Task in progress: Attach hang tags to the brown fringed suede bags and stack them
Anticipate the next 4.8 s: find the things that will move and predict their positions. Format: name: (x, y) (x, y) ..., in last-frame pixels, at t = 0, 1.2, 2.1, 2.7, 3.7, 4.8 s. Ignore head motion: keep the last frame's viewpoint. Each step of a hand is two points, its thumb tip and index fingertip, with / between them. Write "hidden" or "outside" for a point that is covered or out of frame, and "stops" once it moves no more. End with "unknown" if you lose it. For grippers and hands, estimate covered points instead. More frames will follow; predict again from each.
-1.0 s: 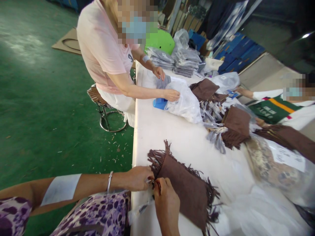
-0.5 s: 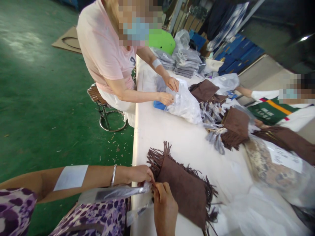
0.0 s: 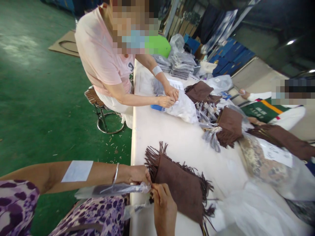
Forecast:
brown fringed suede bag: (179, 187) (179, 186) (178, 186) (177, 186) (171, 182) (157, 162)
kraft paper hang tag: hidden (151, 193) (143, 192) (150, 195) (145, 186) hidden
left hand: (151, 188)/(149, 188) (149, 186)/(151, 177) (148, 170)/(145, 170) (144, 187)/(155, 184) (144, 191)/(151, 188) unknown
right hand: (157, 189)/(151, 190) (155, 180)/(151, 180) (148, 198)/(153, 193) (155, 196)/(156, 193) (153, 196)/(150, 202) (172, 185)/(171, 176)

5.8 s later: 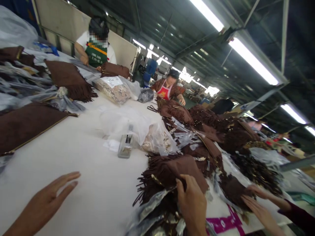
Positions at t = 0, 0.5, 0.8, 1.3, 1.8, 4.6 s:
brown fringed suede bag: (178, 174) (86, 197) (40, 228) (52, 201) (47, 174) (60, 172)
left hand: (81, 185)/(84, 180) (69, 212)/(74, 218) unknown
right hand: (178, 181)/(178, 178) (67, 234)/(55, 232) (101, 194)/(93, 191) (84, 211)/(87, 190) (62, 200)/(74, 179) (180, 137)/(179, 138)

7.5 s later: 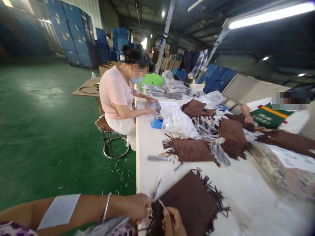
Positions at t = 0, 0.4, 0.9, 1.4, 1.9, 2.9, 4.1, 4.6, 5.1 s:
brown fringed suede bag: (187, 203) (183, 210) (183, 207) (183, 206) (180, 206) (178, 211) stops
kraft paper hang tag: hidden outside (159, 231) hidden hidden outside hidden hidden (149, 230)
left hand: (148, 221)/(145, 220) (146, 221)/(146, 225) (140, 223)/(147, 222) (140, 220)/(145, 222) (147, 209)/(141, 217) (143, 214)/(137, 230) (134, 232)/outside (132, 231)/outside (135, 222)/(136, 226)
right hand: (166, 207)/(164, 211) (168, 223)/(165, 227) (158, 219)/(156, 224) (155, 211)/(152, 216) (149, 215)/(147, 209) (142, 214)/(137, 222) (140, 226)/(136, 232) (139, 225)/(135, 233) (138, 233)/outside

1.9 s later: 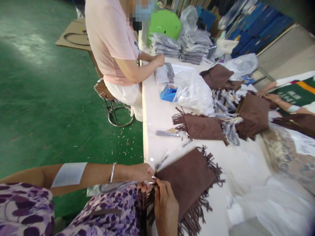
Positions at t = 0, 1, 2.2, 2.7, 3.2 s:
brown fringed suede bag: (186, 180) (185, 185) stops
kraft paper hang tag: hidden (166, 219) hidden hidden (158, 198)
left hand: (157, 183)/(151, 188) (153, 188)/(148, 199) (144, 198)/(143, 201) (142, 197)/(140, 203) (146, 194)/(147, 196)
right hand: (159, 187)/(155, 181) (151, 186)/(147, 189) (150, 194)/(145, 196) (148, 193)/(145, 197) (148, 198)/(143, 203)

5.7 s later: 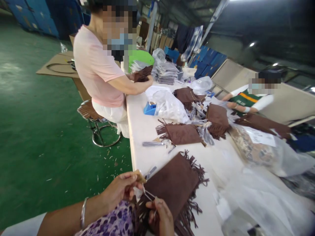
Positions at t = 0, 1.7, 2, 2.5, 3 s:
brown fringed suede bag: (172, 185) hidden (228, 149) stops

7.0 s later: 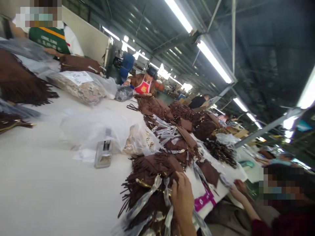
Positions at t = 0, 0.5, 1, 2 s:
brown fringed suede bag: (157, 168) (186, 182) (151, 205) outside
right hand: (176, 183)/(176, 174) (180, 181)/(177, 179) (143, 218)/(137, 219) (89, 194)/(96, 181)

